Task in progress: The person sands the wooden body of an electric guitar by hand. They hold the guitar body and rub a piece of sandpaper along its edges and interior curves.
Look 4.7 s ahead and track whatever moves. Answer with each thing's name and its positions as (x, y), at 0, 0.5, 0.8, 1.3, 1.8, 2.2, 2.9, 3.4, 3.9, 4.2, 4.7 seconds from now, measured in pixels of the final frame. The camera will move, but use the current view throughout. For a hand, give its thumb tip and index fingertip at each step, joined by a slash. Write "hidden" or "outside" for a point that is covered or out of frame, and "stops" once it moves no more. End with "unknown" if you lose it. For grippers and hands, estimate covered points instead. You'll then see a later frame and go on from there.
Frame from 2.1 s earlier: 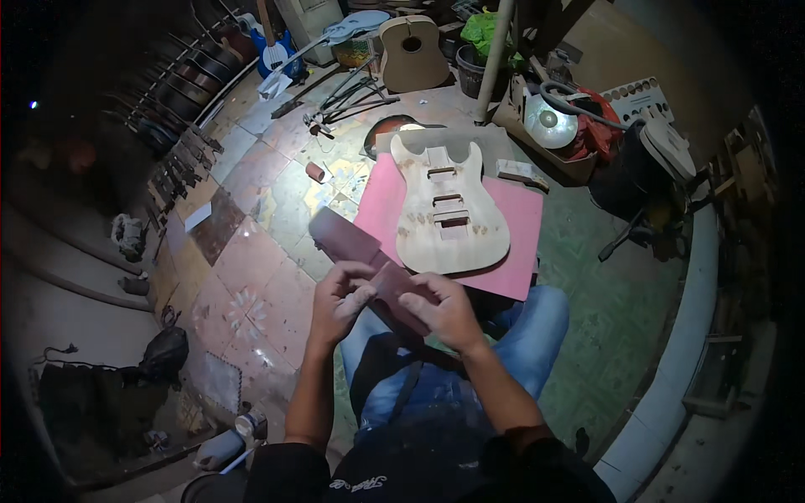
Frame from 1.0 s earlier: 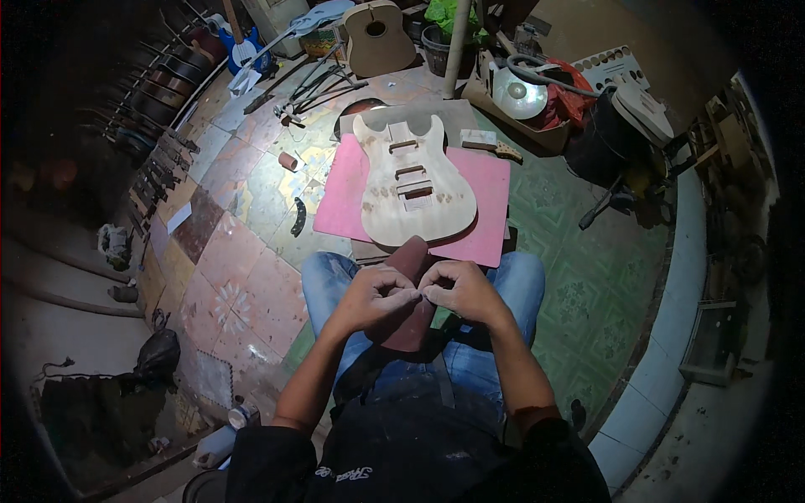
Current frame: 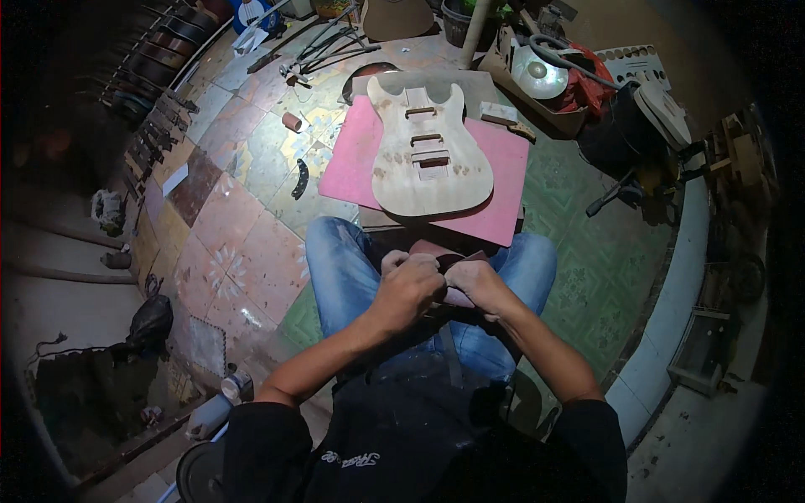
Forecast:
long maroon sandpaper strip: (440, 267) (448, 232) (439, 249) (442, 264) (446, 277) (441, 279) (416, 249) hidden hidden hidden (444, 213)
red utility knife: hidden hidden hidden hidden hidden hidden hidden hidden (557, 121) (561, 116) (544, 168)
left hand: (432, 289)/(439, 277) (436, 255)/(427, 221) (447, 268)/(445, 239) (436, 253)/(440, 237) (444, 264)/(441, 256) (442, 264)/(440, 257) (403, 214)/(401, 217) (431, 182)/(430, 188) (413, 198)/(415, 197) (418, 194)/(420, 197) (431, 188)/(428, 192)
right hand: (447, 278)/(444, 284) (471, 240)/(466, 228) (477, 243)/(462, 231) (471, 256)/(466, 239) (452, 264)/(453, 255) (453, 263)/(453, 257) (519, 139)/(520, 144) (561, 119)/(563, 118) (570, 114)/(571, 114) (570, 114)/(573, 116) (555, 175)/(545, 175)

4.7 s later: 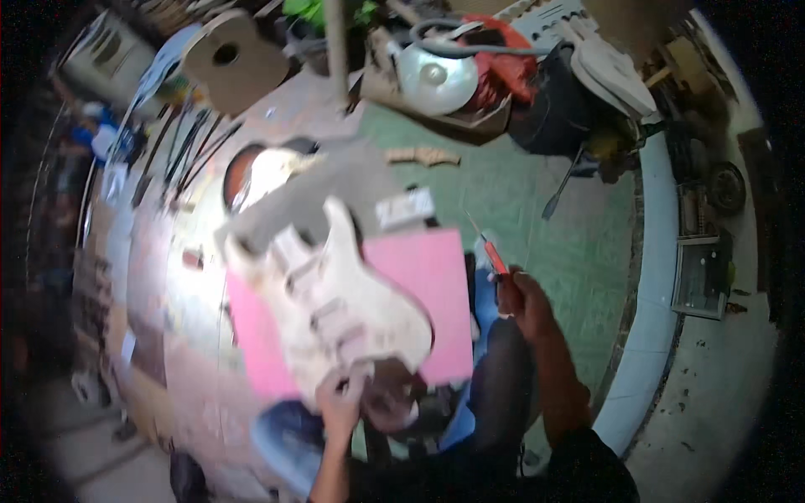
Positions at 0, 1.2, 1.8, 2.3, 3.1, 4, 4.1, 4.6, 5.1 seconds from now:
long maroon sandpaper strip: (387, 395) (393, 460) (401, 461) (377, 446) (359, 431) (389, 458) (389, 450) (360, 471) (247, 444)
red utility knife: (493, 255) (414, 435) (410, 414) (448, 281) (469, 276) (461, 198) stops
small sandpaper piece: hidden hidden hidden hidden hidden hidden hidden (457, 322) (426, 362)
left hand: (361, 371)/(360, 372) (379, 446)/(374, 438) (393, 451)/(389, 444) (356, 443)/(350, 437) (332, 431)/(331, 430) (375, 457)/(367, 449) (375, 451)/(368, 443) (319, 500)/(311, 497) (206, 461)/(201, 460)
right hand: (511, 279)/(497, 278) (423, 476)/(429, 467) (423, 458)/(423, 450) (457, 325)/(462, 315) (484, 284)/(488, 288) (378, 449)/(378, 439) (374, 426)/(375, 419) (462, 300)/(456, 303) (451, 345)/(442, 338)

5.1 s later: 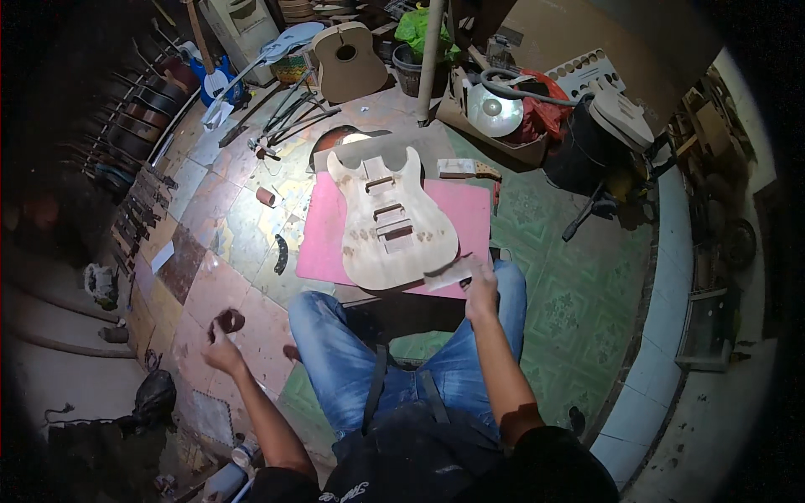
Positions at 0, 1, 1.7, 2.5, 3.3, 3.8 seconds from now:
long maroon sandpaper strip: (258, 340) hidden (289, 326) stops
white block-shaped scrub brush: (455, 167) (449, 174) (402, 278) (410, 305) (454, 247) (449, 254)
small sandpaper piece: (450, 273) (366, 277) (388, 294) (407, 303) (454, 239) (447, 242)
left hand: (215, 326)/(210, 326) (355, 283)/(355, 282) (378, 284)/(378, 276) (401, 300)/(393, 288) (355, 256)/(343, 266) (339, 231)/(343, 241)
right hand: (472, 259)/(465, 256) (459, 184)/(456, 164) (402, 299)/(412, 254) (409, 313)/(417, 275) (452, 238)/(452, 234) (451, 241)/(450, 238)

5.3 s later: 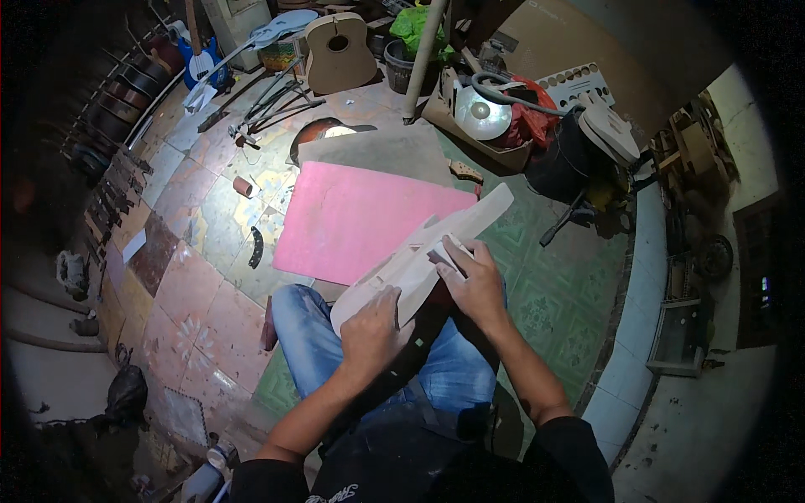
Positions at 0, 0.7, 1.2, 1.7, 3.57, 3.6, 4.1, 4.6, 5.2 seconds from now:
unfinished wooden electric guitar body: (413, 267) (398, 267) (397, 269) (398, 271) (399, 270) (397, 270) (394, 265) stops
white block-shaped scrub brush: (452, 257) (412, 290) (408, 290) (420, 276) (433, 257) (428, 260) (424, 259) (401, 288) (406, 277)
small sandpaper piece: (444, 257) (408, 291) (404, 293) (417, 277) (427, 258) (424, 262) (418, 258) (398, 288) (402, 278)
left hand: (408, 320)/(393, 289) (406, 320)/(362, 265) (409, 323)/(361, 268) (407, 322)/(358, 267) (408, 312)/(386, 289) (409, 311)/(386, 288) (406, 306)/(381, 283) (398, 304)/(374, 283) (405, 311)/(365, 271)
right hand: (440, 272)/(444, 242) (416, 294)/(415, 264) (412, 296)/(409, 267) (414, 297)/(414, 267) (416, 282)/(416, 254) (416, 283)/(417, 255) (416, 277)/(418, 246) (403, 294)/(399, 261) (407, 292)/(405, 260)

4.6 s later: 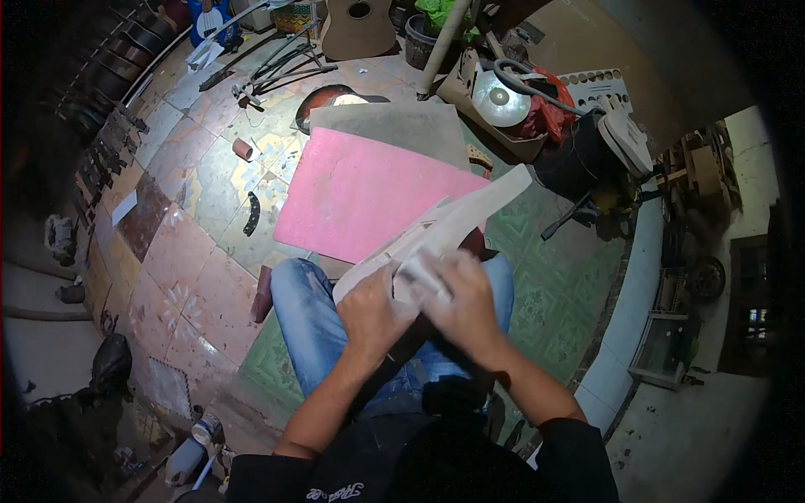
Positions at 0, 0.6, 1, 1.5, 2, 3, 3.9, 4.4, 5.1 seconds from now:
unfinished wooden electric guitar body: (421, 244) (418, 249) (419, 251) (428, 250) (426, 248) (421, 256) (424, 260) (425, 251) (425, 252)
white block-shaped scrub brush: (425, 275) (432, 265) (425, 272) (492, 213) (494, 207) (476, 220) (473, 231) (466, 239) (419, 281)
small sandpaper piece: (421, 275) (427, 265) (421, 274) (486, 214) (489, 208) (471, 223) (470, 232) (461, 239) (415, 282)
left hand: (418, 291)/(394, 266) (423, 299)/(387, 254) (422, 299)/(390, 253) (425, 293)/(416, 265) (426, 294)/(423, 266) (435, 302)/(432, 278) (434, 301)/(414, 279) (432, 296)/(401, 253) (424, 300)/(374, 244)
right hand: (425, 282)/(426, 246) (431, 281)/(432, 247) (428, 289)/(429, 255) (463, 238)/(472, 211) (486, 219)/(491, 191) (482, 233)/(482, 209) (461, 262)/(464, 233) (453, 262)/(456, 232) (429, 294)/(425, 262)

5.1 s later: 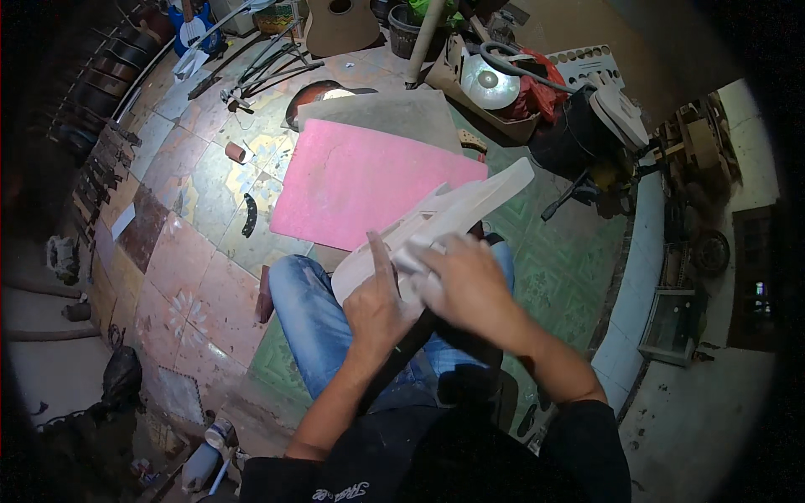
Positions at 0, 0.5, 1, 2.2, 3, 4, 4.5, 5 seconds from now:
unfinished wooden electric guitar body: (421, 236) (426, 241) (421, 231) (411, 231) (417, 230) (421, 227) (431, 211) (438, 197)
white block-shaped scrub brush: (416, 267) (451, 233) (457, 213) (455, 207) (517, 159) (495, 172) (460, 254) (465, 279)
small sandpaper piece: (413, 268) (448, 234) (451, 213) (451, 209) (511, 160) (490, 174) (464, 256) (465, 277)
left hand: (423, 285)/(368, 232) (429, 288)/(373, 227) (405, 275)/(377, 253) (411, 273)/(380, 251) (411, 271)/(384, 247) (409, 268)/(381, 245) (392, 255)/(372, 229) (417, 224)/(427, 191)
right hand: (427, 279)/(421, 246) (439, 257)/(438, 230) (445, 234)/(446, 203) (444, 234)/(446, 202) (498, 181)/(502, 154) (482, 190)/(484, 165) (468, 268)/(452, 241) (474, 268)/(463, 256)

